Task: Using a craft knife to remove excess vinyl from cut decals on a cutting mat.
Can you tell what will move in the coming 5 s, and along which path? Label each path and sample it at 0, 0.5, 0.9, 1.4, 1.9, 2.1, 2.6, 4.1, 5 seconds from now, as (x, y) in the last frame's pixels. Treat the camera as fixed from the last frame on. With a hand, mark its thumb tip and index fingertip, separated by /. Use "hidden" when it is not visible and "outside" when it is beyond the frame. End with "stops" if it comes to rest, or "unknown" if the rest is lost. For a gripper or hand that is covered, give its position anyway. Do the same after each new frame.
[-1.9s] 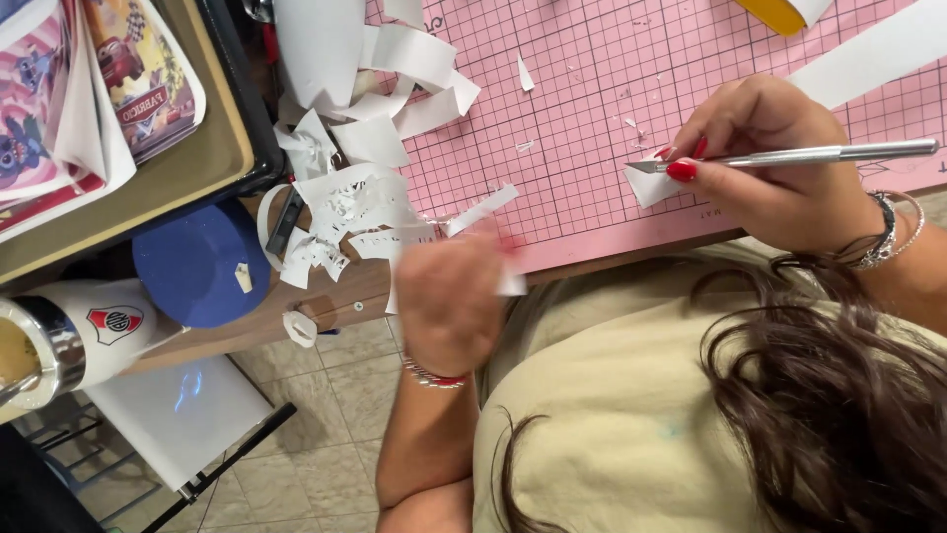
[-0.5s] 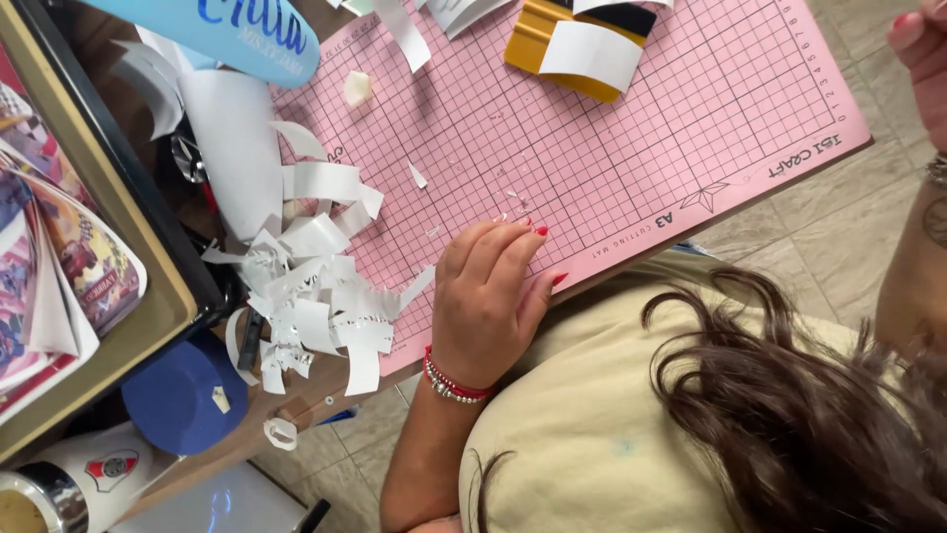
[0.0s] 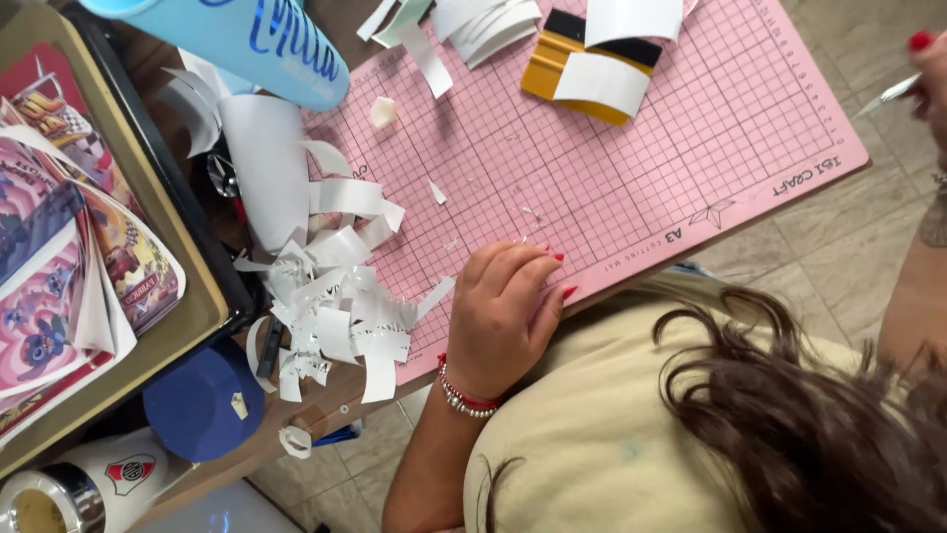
silver craft knife: (897, 90) (838, 53) outside outside outside outside outside (587, 25) (588, 25)
stack of white vinyl squares: (485, 25) (485, 25) (485, 25) (485, 25) (482, 4) (476, 13) (467, 18) (482, 21) (483, 9)
left hand: (566, 281)/(554, 260) (551, 280)/(542, 256) (544, 285)/(534, 263) (521, 270)/(516, 254) (513, 260)/(510, 250) (514, 262)/(511, 252) (503, 114)/(496, 88) (474, 61)/(449, 0) (531, 92)/(471, 17)
right hand: (920, 26)/(917, 53) (869, 0)/(895, 17) (637, 8)/outside (493, 8)/outside (528, 11)/outside (523, 29)/outside (506, 13)/outside (527, 14)/outside (524, 16)/outside

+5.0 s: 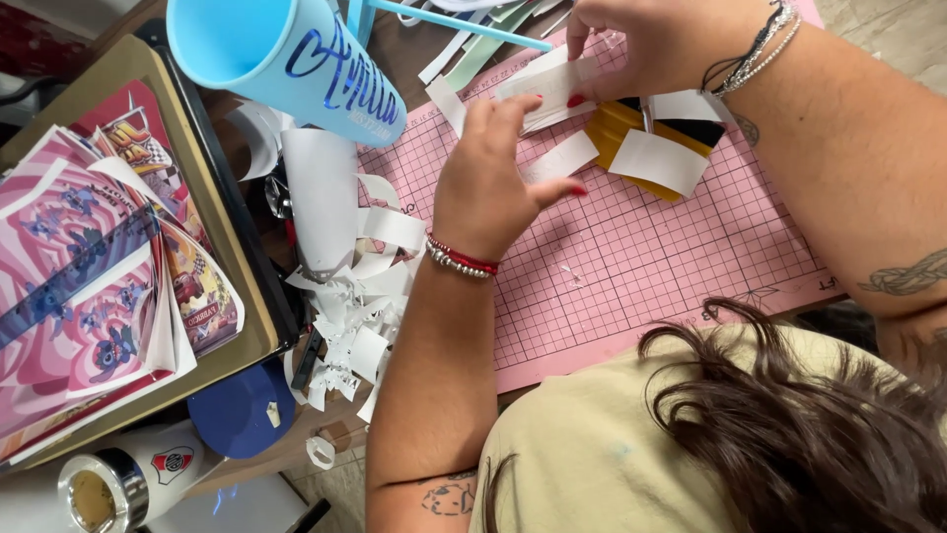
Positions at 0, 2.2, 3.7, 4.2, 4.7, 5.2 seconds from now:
silver craft knife: (647, 111) (644, 92) (649, 113) (650, 112) (645, 94) (645, 81)
white vinyl decal square: hidden (553, 89) (558, 164) (558, 164) (558, 164) hidden
white vinyl decal square: hidden hidden hidden hidden (545, 84) (579, 170)
left hand: (583, 182)/(533, 102) (559, 138)/(501, 73) (494, 116)/(488, 86) (551, 127)/(506, 58) (500, 96)/(513, 89) (621, 210)/(553, 168)
right hand: (584, 95)/(587, 45) (572, 59)/(565, 44) (580, 100)/(549, 34) (576, 100)/(539, 47) (558, 34)/(536, 34) (572, 27)/(558, 14)

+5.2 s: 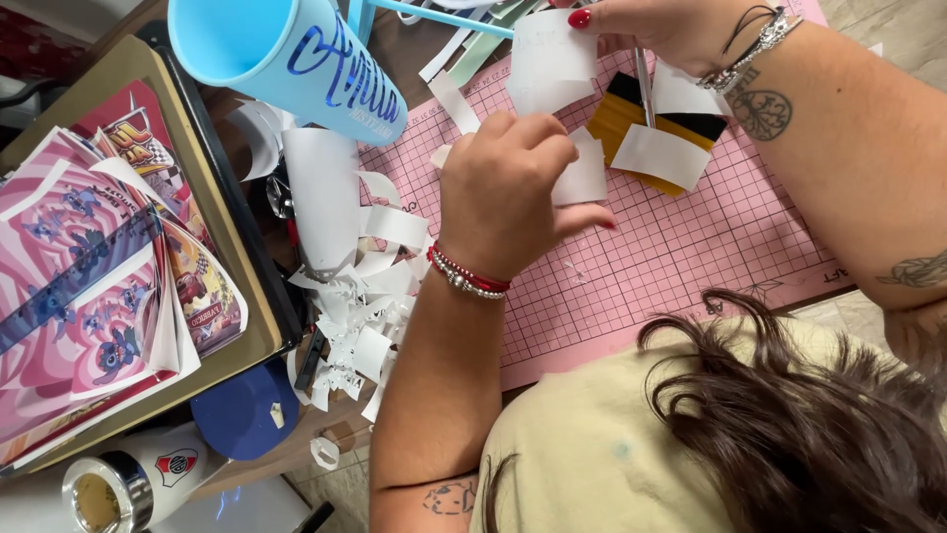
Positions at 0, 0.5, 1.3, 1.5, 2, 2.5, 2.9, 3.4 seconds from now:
silver craft knife: (644, 81) (646, 92) (647, 112) (644, 102) (640, 117) (642, 114) (641, 93) (644, 116)
white vinyl decal square: (552, 62) (547, 105) (555, 169) (555, 169) hidden hidden hidden hidden
white vinyl decal square: hidden hidden hidden (549, 102) (555, 168) (555, 168) (555, 168) hidden
white vinyl decal square: hidden hidden hidden hidden hidden hidden (532, 83) (547, 180)
left hand: (622, 212)/(553, 171) (564, 157)/(523, 76) (535, 140)/(496, 92) (502, 130)/(488, 88) (443, 123)/(455, 80) (442, 123)/(458, 81) (442, 119)/(455, 80) (458, 94)/(449, 73)
right hand: (570, 28)/(555, 15) (559, 58)/(547, 39) (578, 111)/(540, 55) (561, 60)/(551, 46) (570, 115)/(533, 47) (580, 106)/(544, 54) (563, 35)/(571, 38) (585, 91)/(544, 44)

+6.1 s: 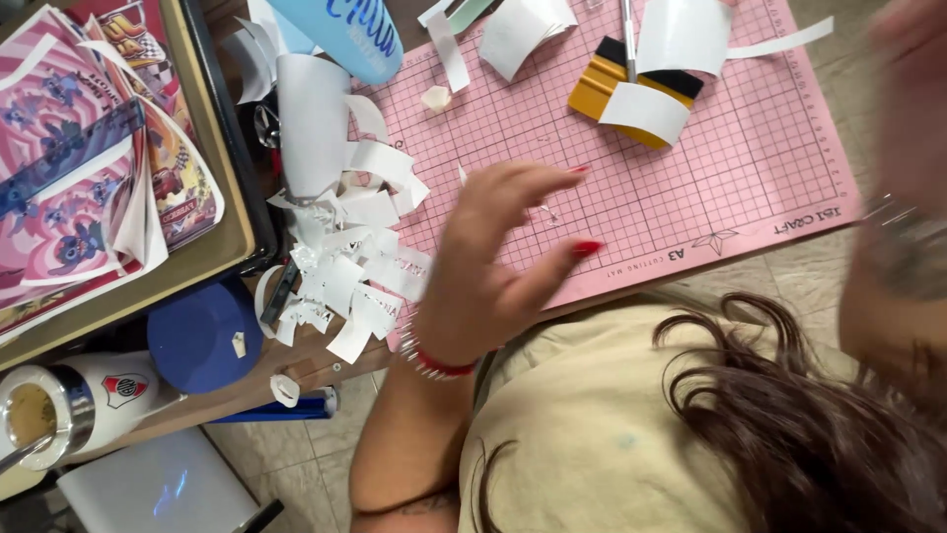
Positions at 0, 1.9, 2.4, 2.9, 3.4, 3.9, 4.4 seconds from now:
silver craft knife: (627, 30) (627, 30) (614, 76) (602, 118) (592, 156) (590, 197) (585, 201)
long white vinyl strip: (778, 43) (679, 181) (637, 197) (666, 161) stops
left hand: (589, 246)/(578, 183) (520, 269)/(522, 235) (528, 271)/(464, 211) (538, 268)/(550, 245) (560, 251)/(556, 242) (571, 267)/(561, 241) (569, 270)/(561, 243)

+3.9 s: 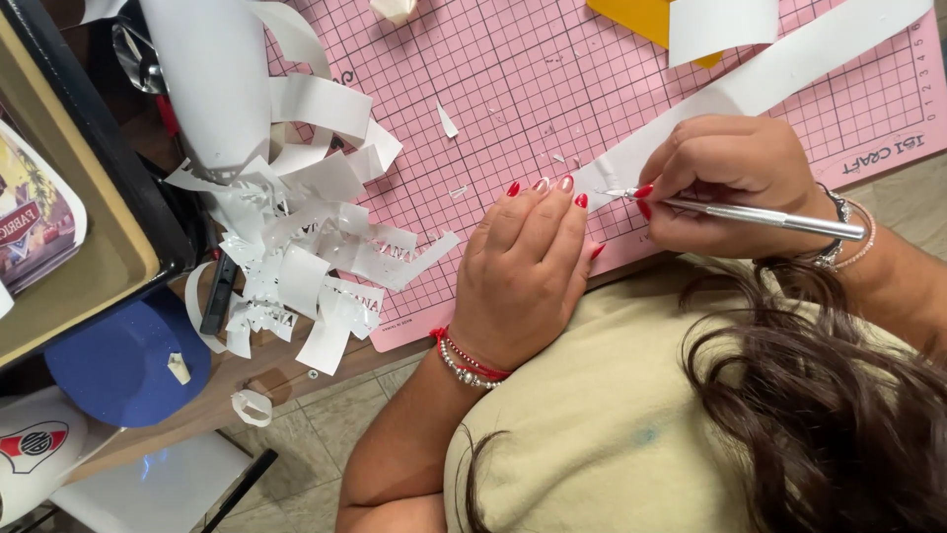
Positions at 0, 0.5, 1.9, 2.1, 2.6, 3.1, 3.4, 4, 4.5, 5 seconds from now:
silver craft knife: (732, 212) (718, 214) (698, 206) (700, 202) (686, 199) (693, 226) (688, 221) (661, 240) (671, 247) (666, 254)
left hand: (597, 242)/(583, 209) (594, 245)/(583, 211) (594, 244)/(584, 210) (593, 242)/(583, 209) (592, 242)/(582, 203) (594, 243)/(582, 202) (594, 245)/(588, 198) (590, 242)/(585, 191) stops
right hand: (646, 201)/(667, 200) (645, 197)/(668, 198) (630, 183)/(659, 184) (631, 177)/(661, 177) (625, 177)/(659, 181) (635, 196)/(665, 184) (633, 193)/(660, 198) (631, 193)/(651, 203) (648, 202)/(678, 212) (657, 203)/(677, 216)

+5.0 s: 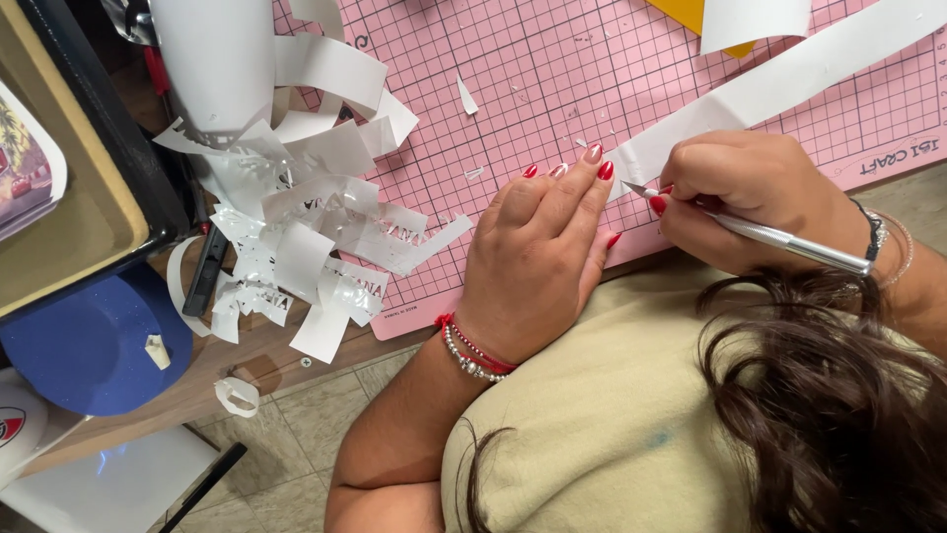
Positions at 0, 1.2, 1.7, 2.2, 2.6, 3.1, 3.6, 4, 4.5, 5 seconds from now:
silver craft knife: (747, 227) (749, 168) (733, 188) (736, 206) (743, 208) (762, 215) (809, 170) (866, 126) (873, 110) (881, 90)
long white vinyl strip: (762, 90) (762, 90) (762, 90) (762, 90) (762, 90) (762, 90) (762, 90) (762, 90) (838, 39) (746, 97)
short curled white vinyl piece: hidden hidden hidden hidden hidden hidden (604, 207) (523, 139) (508, 167) (508, 167)
left hand: (611, 230)/(608, 173) (592, 223)/(617, 184) (597, 222)/(618, 185) (596, 223)/(619, 182) (600, 220)/(619, 182) (601, 218)/(616, 179) (570, 235)/(602, 205) (521, 186)/(538, 153) (648, 202)/(653, 166) (649, 205)/(668, 153)
right hand: (678, 193)/(700, 207) (664, 170)/(691, 171) (661, 177)/(694, 176) (672, 185)/(699, 195) (669, 186)/(699, 196) (681, 193)/(707, 210) (705, 186)/(716, 193) (761, 121)/(792, 128) (790, 96)/(803, 96) (780, 73)/(798, 57)

